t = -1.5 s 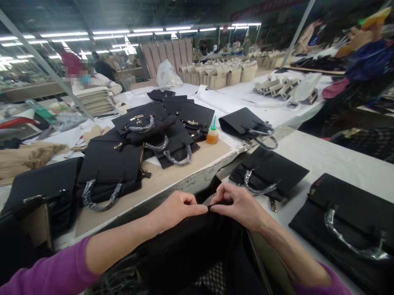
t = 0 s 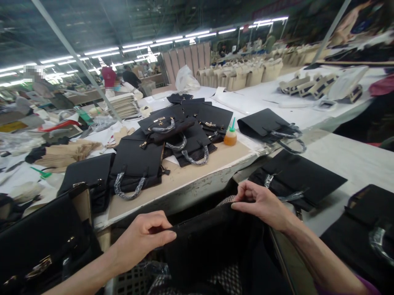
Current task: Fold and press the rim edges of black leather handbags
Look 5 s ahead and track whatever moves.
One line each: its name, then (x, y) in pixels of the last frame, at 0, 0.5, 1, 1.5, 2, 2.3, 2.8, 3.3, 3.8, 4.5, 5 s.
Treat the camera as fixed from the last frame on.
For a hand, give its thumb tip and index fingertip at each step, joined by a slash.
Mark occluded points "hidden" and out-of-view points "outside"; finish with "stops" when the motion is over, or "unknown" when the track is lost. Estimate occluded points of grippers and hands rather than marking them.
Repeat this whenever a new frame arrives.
black leather handbag: (215, 254) (214, 243) (220, 237) (230, 237) (256, 268) (252, 266) (270, 265) (277, 273) (275, 273) (256, 254) (261, 259)
left hand: (174, 233)/(167, 242) (179, 226)/(169, 240) (238, 214)/(232, 204) (248, 210)/(244, 211) (227, 214)/(228, 211) (232, 219)/(245, 219) (265, 230)/(274, 222) (290, 242)/(276, 236) (291, 242)/(277, 238) (284, 235)/(273, 233) (280, 233)/(273, 233)

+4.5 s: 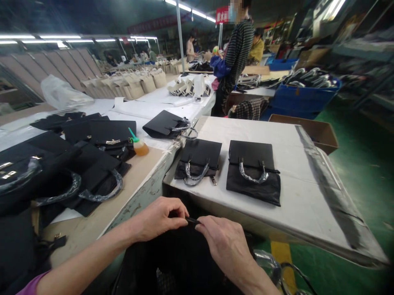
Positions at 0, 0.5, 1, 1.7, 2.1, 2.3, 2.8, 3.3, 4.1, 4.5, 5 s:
black leather handbag: (175, 261) (178, 263) (170, 258) (165, 251) (169, 252) (169, 253) (173, 261) (166, 265) (159, 268) (158, 272) (157, 274)
left hand: (188, 221)/(181, 226) (186, 221)/(182, 226) (168, 229)/(170, 207) (157, 223)/(158, 220) (158, 224)/(159, 221) (158, 224)/(162, 221) (163, 222)/(167, 224) (150, 227)/(163, 228) (149, 230)/(155, 234) (151, 234)/(158, 239) (151, 239)/(158, 235)
right hand: (201, 226)/(200, 229) (202, 225)/(200, 234) (188, 227)/(183, 225) (179, 218)/(173, 210) (176, 218)/(172, 217) (175, 218)/(173, 219) (173, 220)/(170, 222) (174, 225)/(167, 229) (173, 233)/(164, 228) (175, 235)/(167, 235) (172, 237)/(164, 236)

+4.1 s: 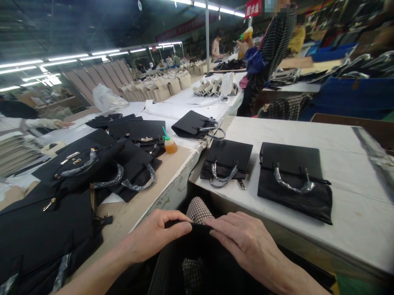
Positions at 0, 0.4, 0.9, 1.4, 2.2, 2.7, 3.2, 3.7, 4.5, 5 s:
black leather handbag: (203, 264) (202, 268) (203, 269) (203, 279) (207, 278) (208, 276) (204, 274) (204, 270) (210, 268) (223, 266)
left hand: (193, 224)/(194, 229) (195, 229)/(199, 236) (194, 234)/(198, 232) (195, 241)/(198, 236) (199, 239)/(203, 233) (200, 237)/(205, 234) (191, 237)/(199, 234) (189, 234)/(200, 227) (200, 227)/(200, 228) (203, 217)/(202, 218)
right hand: (214, 232)/(204, 225) (215, 234)/(206, 233) (215, 236)/(206, 233) (216, 241)/(209, 242) (220, 241)/(210, 239) (222, 238)/(211, 235) (216, 240)/(210, 246) (214, 231)/(207, 231) (206, 231)/(214, 235) (213, 220)/(212, 220)

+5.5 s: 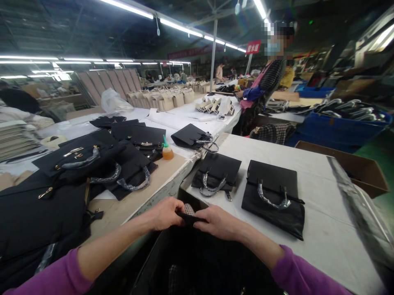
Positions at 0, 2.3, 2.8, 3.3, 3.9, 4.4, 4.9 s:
black leather handbag: (200, 261) (202, 278) (222, 285) (188, 281) (187, 287) (170, 275) (160, 282)
left hand: (185, 224)/(183, 221) (169, 280)/(181, 268) outside/(181, 273) (136, 292)/(134, 266) (152, 280)/(156, 263) (144, 276)/(145, 267) (128, 274)/(133, 267)

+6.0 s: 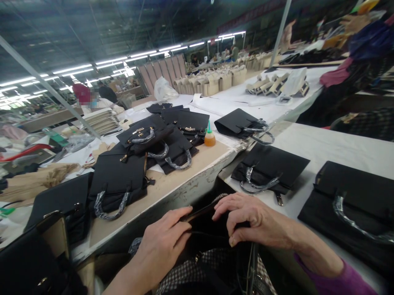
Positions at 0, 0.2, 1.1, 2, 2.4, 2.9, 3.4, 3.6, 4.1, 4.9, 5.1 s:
black leather handbag: (209, 254) (211, 254) (207, 258) (205, 256) (202, 256) (208, 257) (207, 253) (201, 251) (203, 253) (205, 255) (206, 251)
left hand: (185, 230)/(191, 232) (194, 260)/(187, 263) (192, 229)/(191, 232) (169, 250)/(178, 229) (175, 245)/(177, 238) (176, 246)/(175, 238) (178, 246)/(178, 240) (176, 243)/(175, 241) (173, 239)/(173, 242) (182, 235)/(176, 243) (182, 236)/(178, 239)
right hand: (228, 246)/(232, 242) (222, 231)/(223, 229) (223, 238)/(221, 233) (218, 217)/(225, 219) (218, 221)/(224, 224) (227, 260)/(232, 262) (223, 219)/(227, 223) (221, 208)/(225, 212) (218, 204)/(220, 205) stops

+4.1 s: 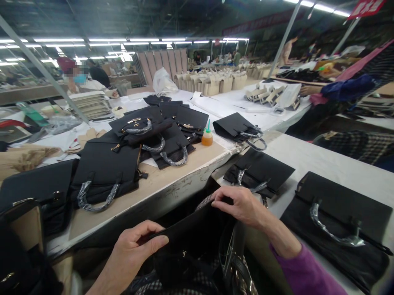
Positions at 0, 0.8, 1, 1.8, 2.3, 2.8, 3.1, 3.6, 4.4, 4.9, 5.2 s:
black leather handbag: (197, 250) (199, 252) (199, 249) (195, 252) (197, 252) (195, 251) (200, 249) (204, 239) (212, 244) (209, 250) (207, 251)
left hand: (167, 236)/(166, 238) (176, 232)/(169, 239) (176, 232)/(171, 236) (184, 215)/(186, 223) (161, 228)/(153, 248) (160, 233)/(151, 246) (196, 215)/(194, 214) (202, 215)/(203, 210) (206, 219)/(200, 217) (206, 220)/(200, 217) (203, 229)/(202, 222)
right hand: (214, 203)/(216, 204) (211, 202)/(213, 205) (211, 203)/(214, 205) (203, 204)/(198, 205) (204, 205)/(200, 206) (204, 205)/(201, 207) (205, 205)/(201, 206) (221, 209)/(220, 203) (232, 214)/(234, 217) (238, 222)/(229, 219) (219, 217)/(222, 218)

